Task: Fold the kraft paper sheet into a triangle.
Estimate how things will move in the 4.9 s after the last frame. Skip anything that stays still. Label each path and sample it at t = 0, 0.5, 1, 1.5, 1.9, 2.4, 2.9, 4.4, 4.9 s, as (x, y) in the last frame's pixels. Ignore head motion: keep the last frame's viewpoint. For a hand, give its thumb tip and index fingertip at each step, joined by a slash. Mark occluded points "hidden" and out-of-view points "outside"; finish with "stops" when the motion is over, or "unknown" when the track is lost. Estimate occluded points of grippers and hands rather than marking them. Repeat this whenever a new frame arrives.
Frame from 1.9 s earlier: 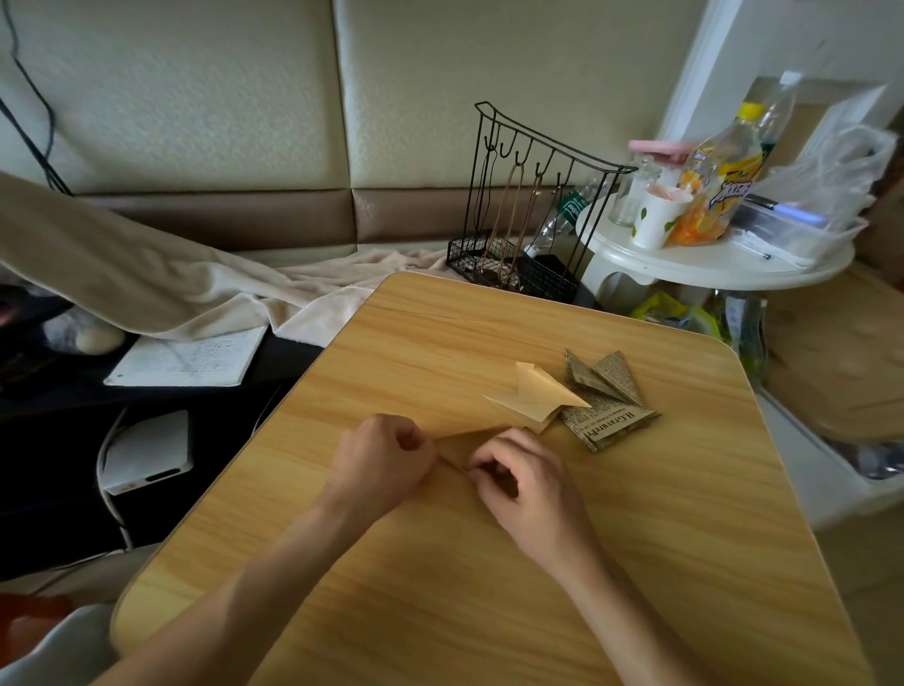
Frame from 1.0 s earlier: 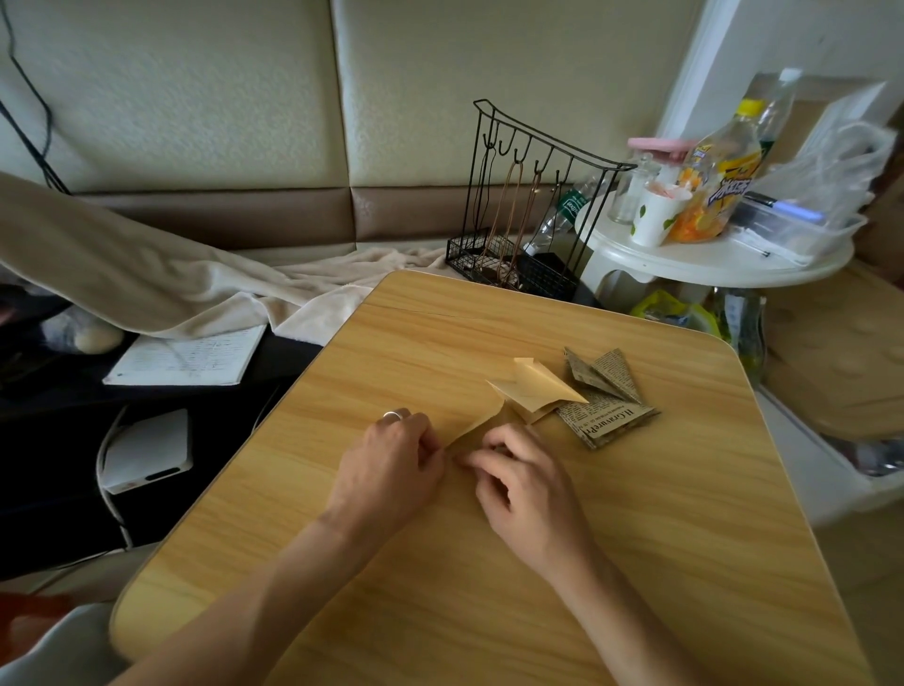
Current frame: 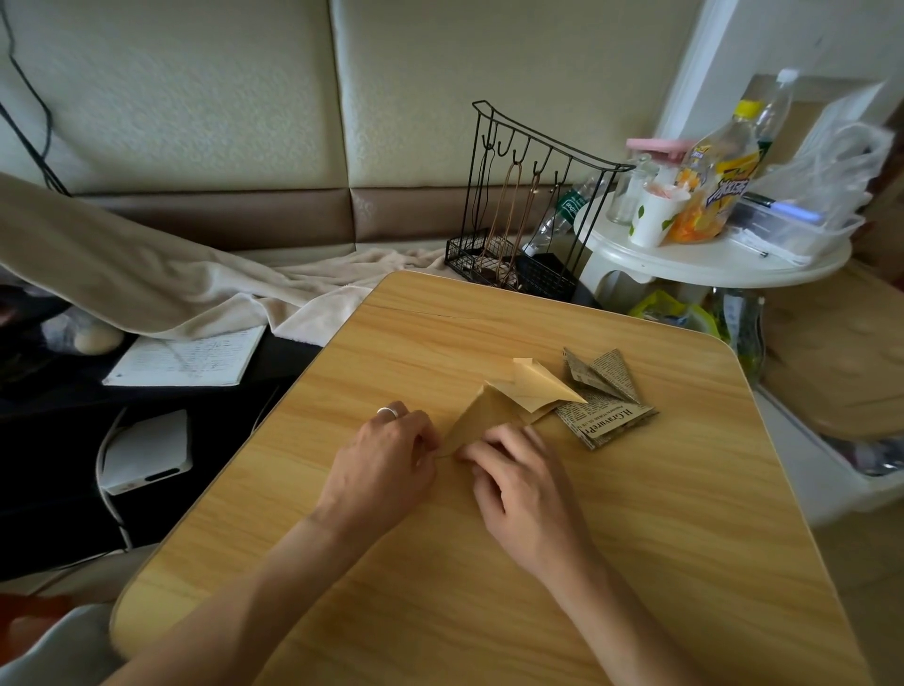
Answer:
plain kraft paper sheet: (483, 419) (480, 423) (477, 423) (476, 423) (481, 427) (479, 426) (475, 424) (452, 448) (451, 448)
left hand: (428, 446)/(437, 438) (432, 442)/(452, 438) (421, 442)/(430, 446) (421, 440)/(429, 450) (423, 455)/(446, 432) (422, 472)/(449, 457) (405, 482)/(432, 471) (455, 464)/(432, 404) (467, 483)/(425, 394)
right hand: (485, 469)/(465, 459) (482, 469)/(467, 456) (480, 467)/(465, 451) (507, 462)/(494, 455) (506, 464)/(496, 462) (516, 453)/(504, 426) (492, 468)/(477, 446) (486, 473)/(470, 467) (489, 471)/(472, 470)

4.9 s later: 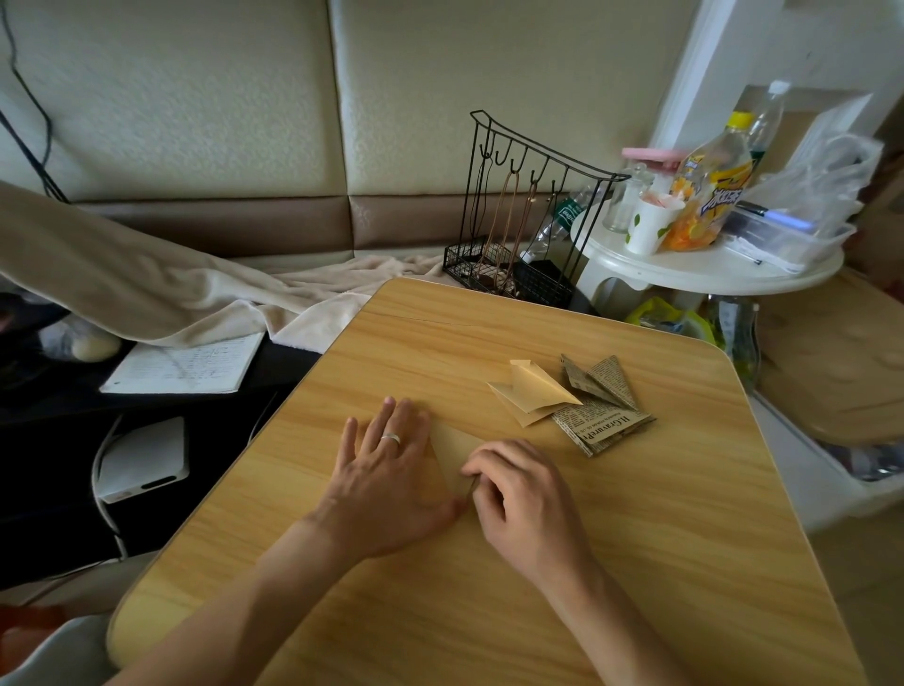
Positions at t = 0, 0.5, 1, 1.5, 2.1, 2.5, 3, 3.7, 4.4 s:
plain kraft paper sheet: (451, 455) (450, 454) (446, 452) (463, 435) stops
left hand: (467, 491)/(424, 402) (478, 494)/(423, 403) (476, 494)/(424, 404) (446, 479)/(464, 477) (423, 489)/(460, 478) (414, 448)/(448, 419) (420, 448)/(441, 388) (427, 466)/(453, 452) (423, 466)/(467, 436)
right hand: (488, 478)/(471, 477) (486, 480)/(465, 471) (491, 492)/(450, 472) (495, 494)/(463, 457) (493, 480)/(471, 490) (495, 478)/(477, 493) (494, 484)/(476, 493) (495, 478)/(474, 449) (518, 474)/(508, 480)

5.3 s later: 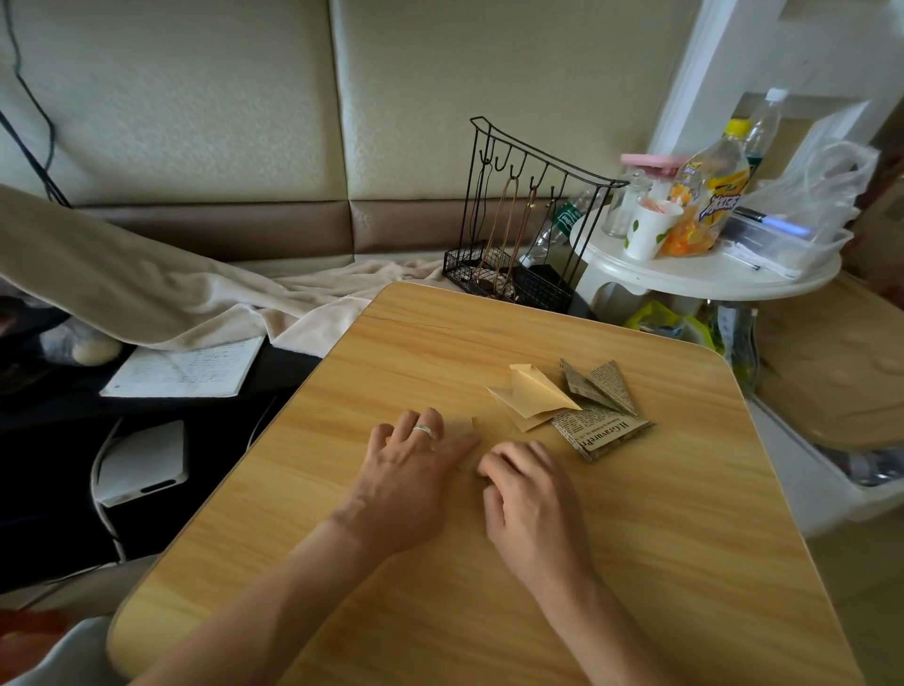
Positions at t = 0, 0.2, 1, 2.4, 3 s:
plain kraft paper sheet: (463, 447) (465, 448) (461, 455) (545, 386) (573, 405)
left hand: (444, 467)/(477, 421) (449, 459)/(470, 407) (461, 471)/(436, 428) (425, 429)/(435, 413) (447, 449)/(469, 437)
right hand: (502, 482)/(487, 482) (501, 485)/(487, 483) (501, 470)/(498, 469) (590, 410)/(585, 409) (596, 433)/(597, 424)

